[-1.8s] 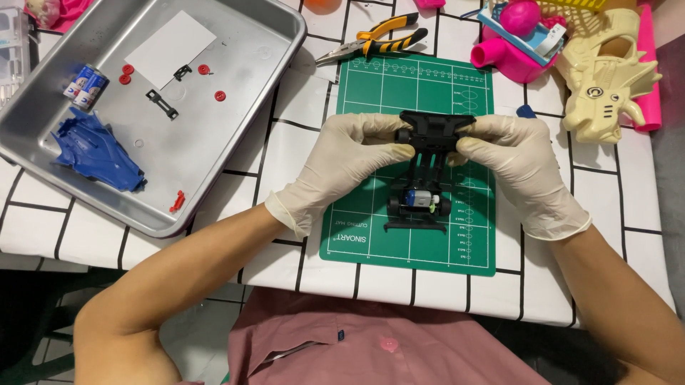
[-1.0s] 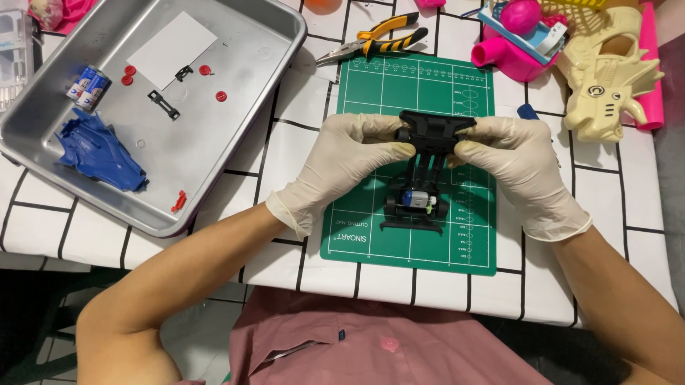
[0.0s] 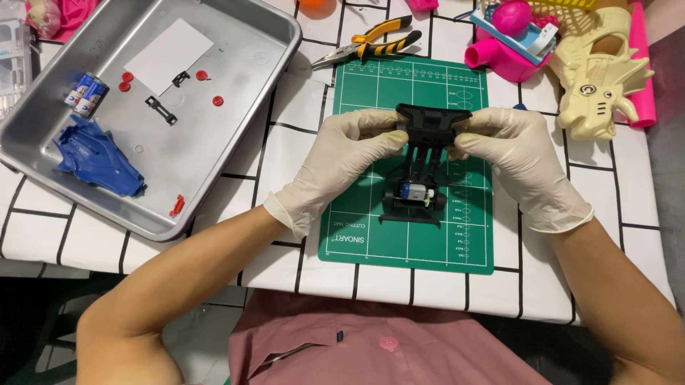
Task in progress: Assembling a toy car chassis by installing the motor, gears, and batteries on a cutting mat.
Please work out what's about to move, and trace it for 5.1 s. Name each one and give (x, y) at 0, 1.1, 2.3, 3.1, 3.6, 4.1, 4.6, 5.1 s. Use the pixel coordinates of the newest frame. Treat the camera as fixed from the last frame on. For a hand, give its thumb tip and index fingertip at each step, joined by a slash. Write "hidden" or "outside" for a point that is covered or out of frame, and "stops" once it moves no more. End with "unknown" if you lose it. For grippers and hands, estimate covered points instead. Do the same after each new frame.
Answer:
left hand: (406, 139)/(409, 119) (405, 148)/(406, 128) (403, 138)/(406, 132) (374, 114)/(386, 113) (408, 326)/(503, 354) (323, 180)/(378, 211) (417, 345)/(464, 364) (379, 355)/(367, 355)
right hand: (457, 142)/(457, 129) (459, 138)/(459, 139) (452, 154)/(460, 134) (455, 131)/(459, 130) (447, 120)/(449, 117) (449, 113)/(450, 114) (449, 112)/(449, 111) (442, 121)/(446, 113)

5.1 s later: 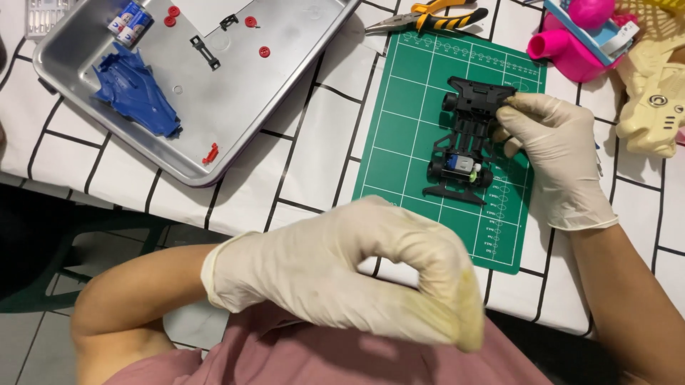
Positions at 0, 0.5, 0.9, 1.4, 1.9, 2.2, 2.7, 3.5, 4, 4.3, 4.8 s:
black plastic battery clip: (205, 52) (205, 52) (205, 52) (198, 57) (336, 85) (419, 152) (403, 177) stops
blue and white AA battery: (136, 28) (136, 28) hidden hidden hidden hidden hidden (144, 18) (154, 23) (155, 23) outside
blue and white AA battery: (123, 19) (123, 19) hidden hidden hidden hidden hidden (135, 8) (147, 16) (147, 13) outside
left hand: (456, 336)/(434, 333) (183, 23)/(185, 1) (184, 55)/(199, 25) (179, 46)/(195, 31) (304, 52)/(335, 40) (395, 120)/(388, 138) (396, 152)/(375, 152) (146, 32)/(120, 23) (149, 38)/(125, 16) (148, 38)/(138, 19) (331, 17)/outside
right hand: (498, 109)/(503, 102) (494, 116)/(503, 101) (493, 118)/(500, 106) (494, 120)/(500, 107) (522, 108)/(524, 102) (531, 108)/(532, 111) (527, 109)/(526, 109) (521, 109)/(518, 108) (520, 112)/(520, 108) (517, 111)/(518, 107) (525, 108)/(540, 82)

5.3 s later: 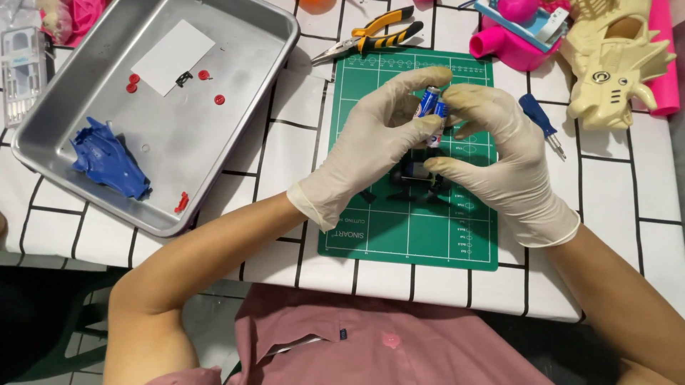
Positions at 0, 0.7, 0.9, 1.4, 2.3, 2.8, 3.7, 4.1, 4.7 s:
blue and white AA battery: (438, 122) (470, 114) (477, 112) (466, 117) (470, 113) (464, 122) (430, 139) (425, 141) (422, 138)
left hand: (441, 119)/(448, 78) (419, 140)/(410, 99) (414, 153)/(418, 110) (411, 155)/(415, 115) (399, 119)/(410, 101) (417, 155)/(419, 101) (417, 167)/(414, 111) stops
right hand: (425, 162)/(452, 100) (487, 133)/(470, 125) (473, 136)/(438, 126) (450, 144)/(429, 124) (473, 122)/(454, 93) (463, 124)/(470, 94) (432, 144)/(439, 137) (434, 151)/(428, 151) (440, 146)/(426, 148)

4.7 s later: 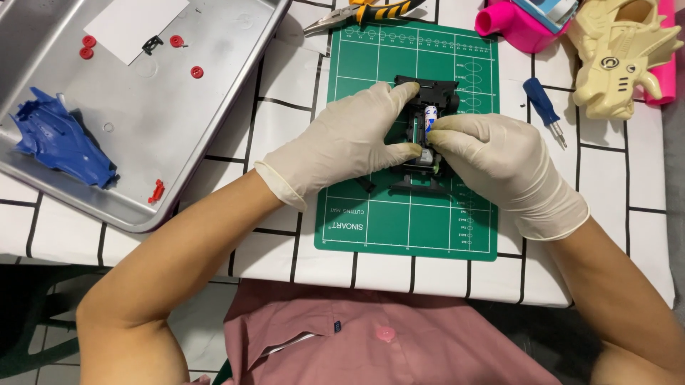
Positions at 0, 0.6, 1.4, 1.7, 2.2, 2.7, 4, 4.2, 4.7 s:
blue and white AA battery: hidden hidden hidden hidden hidden (411, 90) (442, 120) (426, 135) (416, 140)
left hand: (421, 155)/(415, 88) (419, 152)/(415, 88) (419, 151)/(415, 86) (420, 152)/(414, 86) (423, 142)/(421, 75) (432, 81)/(428, 69) (426, 133)/(415, 65) (415, 183)/(411, 73) (412, 196)/(413, 75)
right hand: (446, 131)/(432, 133) (440, 132)/(434, 138) (462, 130)/(430, 135) (461, 133)/(431, 133) (463, 124)/(432, 128) (478, 110)/(460, 108) (442, 136)/(445, 104) (423, 149)/(427, 122) (418, 153)/(415, 132)

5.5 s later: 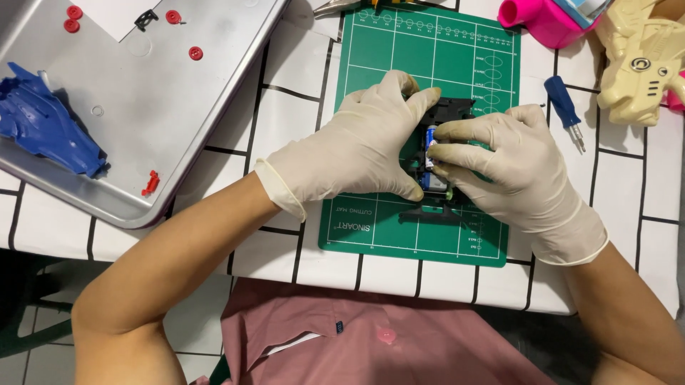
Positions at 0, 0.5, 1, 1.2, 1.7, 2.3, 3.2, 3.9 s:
black toy car chassis: (438, 159) (438, 160) (436, 159) (436, 159) (435, 157) (441, 165) (456, 152) (461, 148)
blue and white AA battery: (457, 137) (457, 137) (457, 137) (457, 137) (457, 137) (457, 137) (478, 141) (480, 146)
blue and white AA battery: (431, 147) (430, 145) (431, 146) (430, 148) (431, 144) (439, 152) (453, 140) (454, 140)
left hand: (418, 207)/(435, 87) (416, 213)/(434, 102) (417, 209)/(429, 124) (416, 211)/(429, 126) (442, 157)/(410, 71) (443, 160)/(428, 97) (474, 147)/(451, 84) (475, 147)/(470, 136)
right hand: (431, 160)/(433, 150) (431, 158)/(434, 152) (437, 154)/(434, 155) (438, 156)/(434, 158) (469, 175)/(433, 160) (489, 192)/(439, 174) (516, 161)/(457, 161) (502, 176)/(502, 174)

